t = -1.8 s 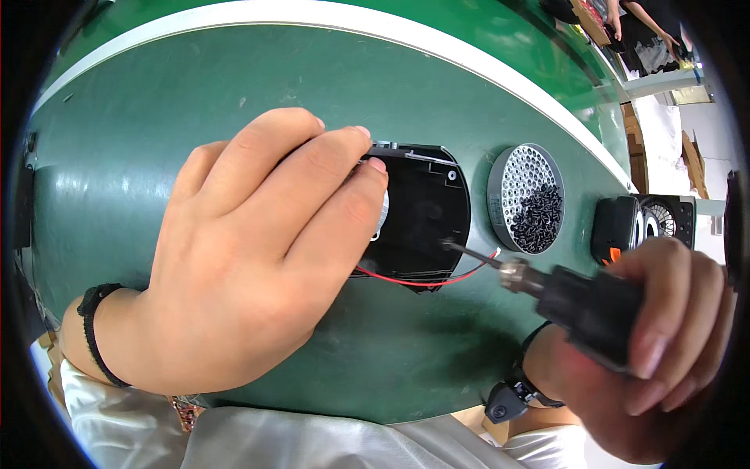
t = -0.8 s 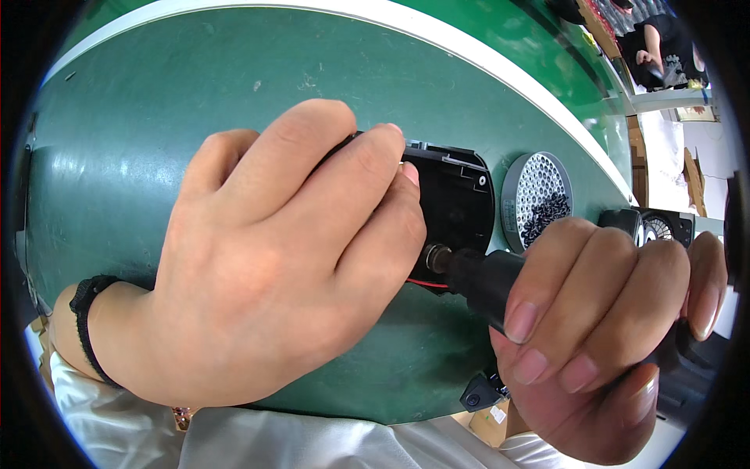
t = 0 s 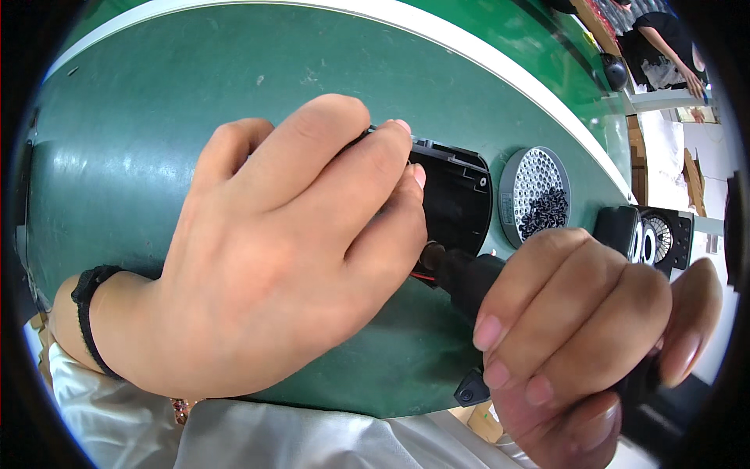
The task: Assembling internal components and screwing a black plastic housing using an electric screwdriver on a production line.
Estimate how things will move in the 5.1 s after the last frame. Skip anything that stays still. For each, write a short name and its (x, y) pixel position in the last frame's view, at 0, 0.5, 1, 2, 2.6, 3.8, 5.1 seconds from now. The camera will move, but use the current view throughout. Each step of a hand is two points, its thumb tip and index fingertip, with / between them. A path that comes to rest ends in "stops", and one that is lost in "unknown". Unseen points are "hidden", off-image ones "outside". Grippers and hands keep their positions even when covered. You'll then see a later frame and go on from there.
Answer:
electric screwdriver: (574, 349) (578, 342) (619, 328) (643, 365) (674, 346) (614, 328) (717, 281)
black plastic speaker housing: (393, 209) (401, 205) (408, 211) (392, 164) (403, 198) (437, 221) (522, 4)
left hand: (350, 247)/(418, 180) (349, 248)/(424, 183) (343, 252)/(422, 188) (393, 283)/(419, 271) (362, 266)/(445, 194) (394, 275)/(460, 204) (521, 34)/(519, 10)
right hand: (626, 396)/(681, 276) (530, 465)/(666, 354) (654, 395)/(702, 299) unknown

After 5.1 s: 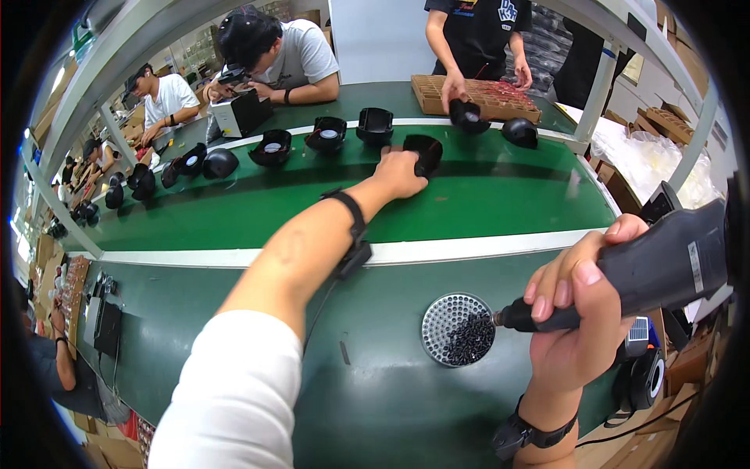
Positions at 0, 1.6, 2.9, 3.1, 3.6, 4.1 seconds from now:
electric screwdriver: (627, 276) (567, 292) (575, 296) (560, 297) (532, 282) (538, 272)
black plastic speaker housing: (417, 156) (369, 165) hidden hidden hidden hidden
black plastic speaker housing: (271, 149) (299, 283) (358, 352) (358, 352) (380, 346) (382, 347)
left hand: (422, 189)/(416, 166) (293, 330)/(285, 284) (342, 382)/(365, 352) (341, 382)/(365, 353) (336, 381)/(356, 347) (341, 377)/(362, 345)
right hand: (595, 258)/(609, 220) (579, 260)/(580, 217) (606, 279)/(590, 276) (588, 273)/(571, 267) (544, 265)/(527, 235) (526, 253)/(530, 228)

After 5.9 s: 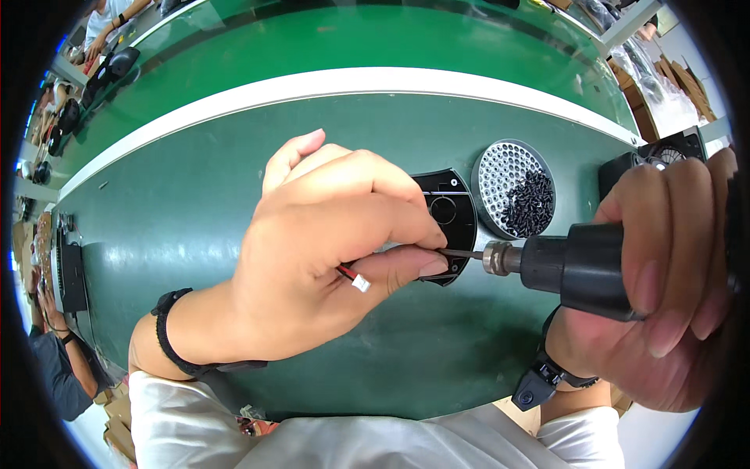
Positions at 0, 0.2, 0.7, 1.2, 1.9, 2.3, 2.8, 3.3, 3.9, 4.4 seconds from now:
electric screwdriver: (650, 272) (658, 268) (580, 241) (526, 217) (531, 228) (522, 214) (523, 224) (535, 221) (616, 268) (596, 267)
black plastic speaker housing: (381, 230) (388, 237) (389, 225) (395, 218) (396, 217) (401, 214) (408, 214) (403, 212) (408, 218) (407, 217)
left hand: (402, 264)/(417, 252) (408, 272)/(426, 252) (370, 286)/(403, 208) (368, 283)/(402, 213) (365, 260)/(395, 201) (378, 252)/(413, 190) (376, 255)/(405, 196) (375, 253)/(407, 194) (399, 265)/(395, 244) (406, 276)/(393, 253)
right hand: (685, 274)/(666, 267) (682, 290)/(666, 289) (659, 242)/(634, 250) (579, 230)/(585, 168) (591, 219)/(573, 246) (576, 202)/(573, 152) (583, 243)/(581, 174) (603, 206)/(592, 202) (676, 294)/(677, 296) (661, 308)/(658, 313)

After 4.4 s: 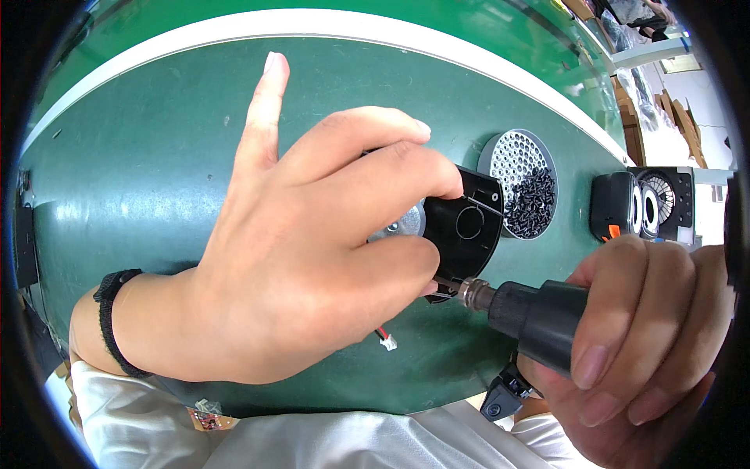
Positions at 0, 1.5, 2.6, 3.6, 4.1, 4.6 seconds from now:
electric screwdriver: (621, 342) (581, 275) (561, 314) (696, 281) (665, 192) (654, 185)
black plastic speaker housing: (398, 220) (397, 209) (402, 212) (372, 203) (354, 246) (339, 244)
left hand: (387, 292)/(376, 266) (363, 243)/(415, 179) (369, 250)/(435, 184) (316, 202)/(350, 116) (352, 320)/(344, 188) (333, 313)/(329, 204)
right hand: (672, 415)/(658, 397) (640, 293)/(614, 275) (594, 386)/(661, 280) unknown

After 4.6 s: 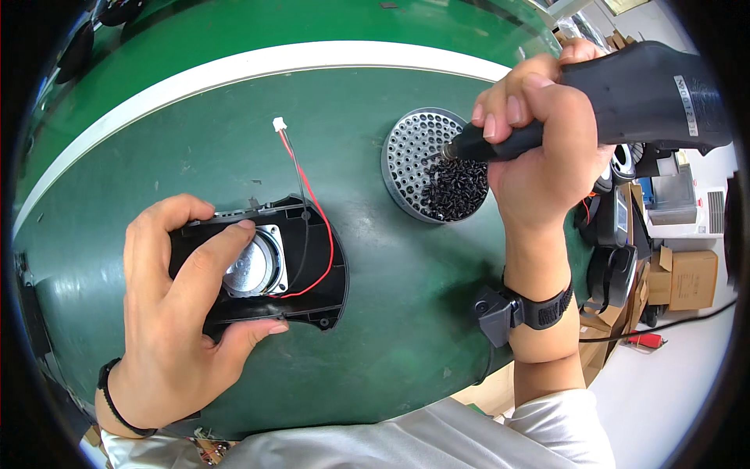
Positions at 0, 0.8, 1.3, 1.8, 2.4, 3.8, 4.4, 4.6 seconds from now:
electric screwdriver: (586, 108) (590, 109) (609, 133) (556, 194) (362, 343) (723, 279) (660, 181) (631, 165)
black plastic speaker housing: (255, 265) (261, 264) (266, 268) (294, 265) (306, 260) (240, 126) outside outside
left hand: (271, 329)/(233, 231) (274, 330)/(244, 234) (275, 325)/(248, 242) (275, 311)/(270, 242) (290, 323)/(275, 231) (271, 165)/(254, 103) outside (138, 13)/(125, 2)
right hand: (553, 85)/(560, 38) (551, 87)/(560, 47) (621, 113)/(618, 65) unknown

